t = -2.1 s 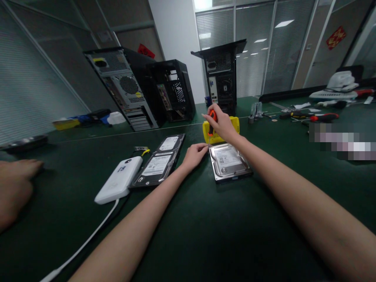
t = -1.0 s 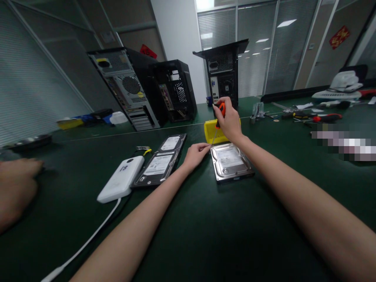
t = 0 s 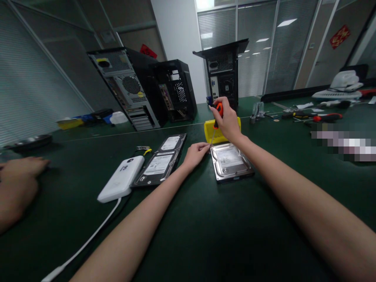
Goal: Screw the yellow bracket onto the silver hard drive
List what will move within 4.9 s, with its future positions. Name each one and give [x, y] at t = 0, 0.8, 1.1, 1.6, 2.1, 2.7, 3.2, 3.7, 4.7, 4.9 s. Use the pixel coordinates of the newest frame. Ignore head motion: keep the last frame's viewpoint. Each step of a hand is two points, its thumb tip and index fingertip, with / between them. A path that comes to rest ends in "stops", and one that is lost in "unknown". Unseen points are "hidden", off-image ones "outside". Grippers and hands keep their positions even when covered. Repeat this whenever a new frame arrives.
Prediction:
orange and black screwdriver: [217, 120] [212, 118] [211, 118] [211, 118] [210, 119] [207, 120] [212, 118] [216, 119] [237, 119] [235, 124]
left hand: [210, 146]/[213, 146] [210, 147]/[213, 147] [210, 147]/[213, 146] [211, 147]/[212, 146] [211, 147]/[213, 147] [209, 147]/[212, 148] [211, 147]/[213, 148] [212, 147]/[213, 147] [222, 171]/[223, 159] [218, 179]/[223, 167]
right hand: [212, 109]/[214, 105] [205, 112]/[207, 102] [205, 113]/[206, 101] [205, 113]/[206, 101] [206, 112]/[205, 103] [199, 120]/[205, 113] [206, 111]/[209, 108] [208, 115]/[211, 112] [230, 109]/[227, 108] [225, 114]/[224, 115]

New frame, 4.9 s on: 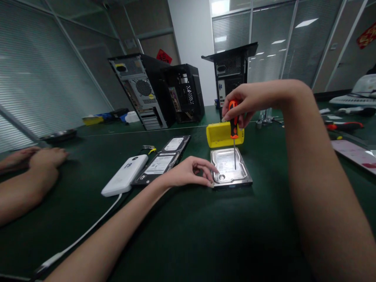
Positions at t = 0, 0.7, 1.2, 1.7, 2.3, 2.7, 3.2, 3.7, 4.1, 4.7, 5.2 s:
orange and black screwdriver: [234, 131] [220, 138] [228, 131] [215, 129] [214, 131] [215, 129] [217, 131] [218, 132] [217, 132] [215, 132] [209, 135]
silver hard drive: [230, 167] [234, 162] [232, 155] stops
left hand: [213, 186]/[221, 174] [226, 180]/[226, 174] [221, 168]/[220, 161] [219, 167]/[218, 158] [219, 166]/[218, 158] [219, 166]/[218, 158] [221, 167]/[218, 162] [221, 168]/[218, 164] stops
right hand: [223, 120]/[223, 121] [211, 133]/[210, 130] [220, 124]/[220, 121] [207, 126]/[207, 121] [205, 128]/[205, 123] [206, 126]/[206, 121] [209, 127]/[209, 123] [210, 128]/[210, 124] [208, 128]/[209, 125] [206, 128]/[206, 123] [203, 127]/[199, 126]

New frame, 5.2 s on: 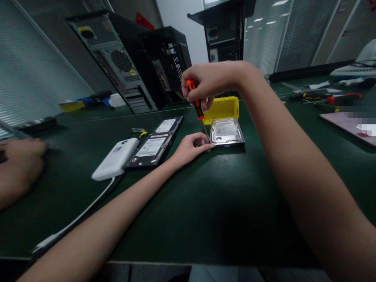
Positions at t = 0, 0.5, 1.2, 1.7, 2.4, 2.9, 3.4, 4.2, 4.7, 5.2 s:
orange and black screwdriver: [199, 110] [199, 110] [201, 110] [202, 106] [200, 108] [197, 108] [196, 111] [203, 107] [205, 106] [196, 93]
small metal screw: hidden hidden hidden hidden hidden hidden hidden hidden [207, 146] [204, 133]
left hand: [214, 146]/[210, 145] [214, 148]/[211, 145] [214, 147]/[211, 143] [214, 147]/[212, 143] [212, 147]/[209, 144] [212, 147]/[209, 145] [212, 147]/[208, 145] [205, 150]/[204, 149] [207, 146]/[207, 146] [202, 135]/[200, 133]
right hand: [190, 101]/[187, 100] [189, 105]/[191, 99] [186, 104]/[188, 100] [187, 98]/[186, 94] [186, 101]/[185, 97] [180, 102]/[182, 99] [181, 105]/[182, 103] [189, 100]/[190, 97] [192, 103]/[192, 100] [179, 80]/[181, 78]

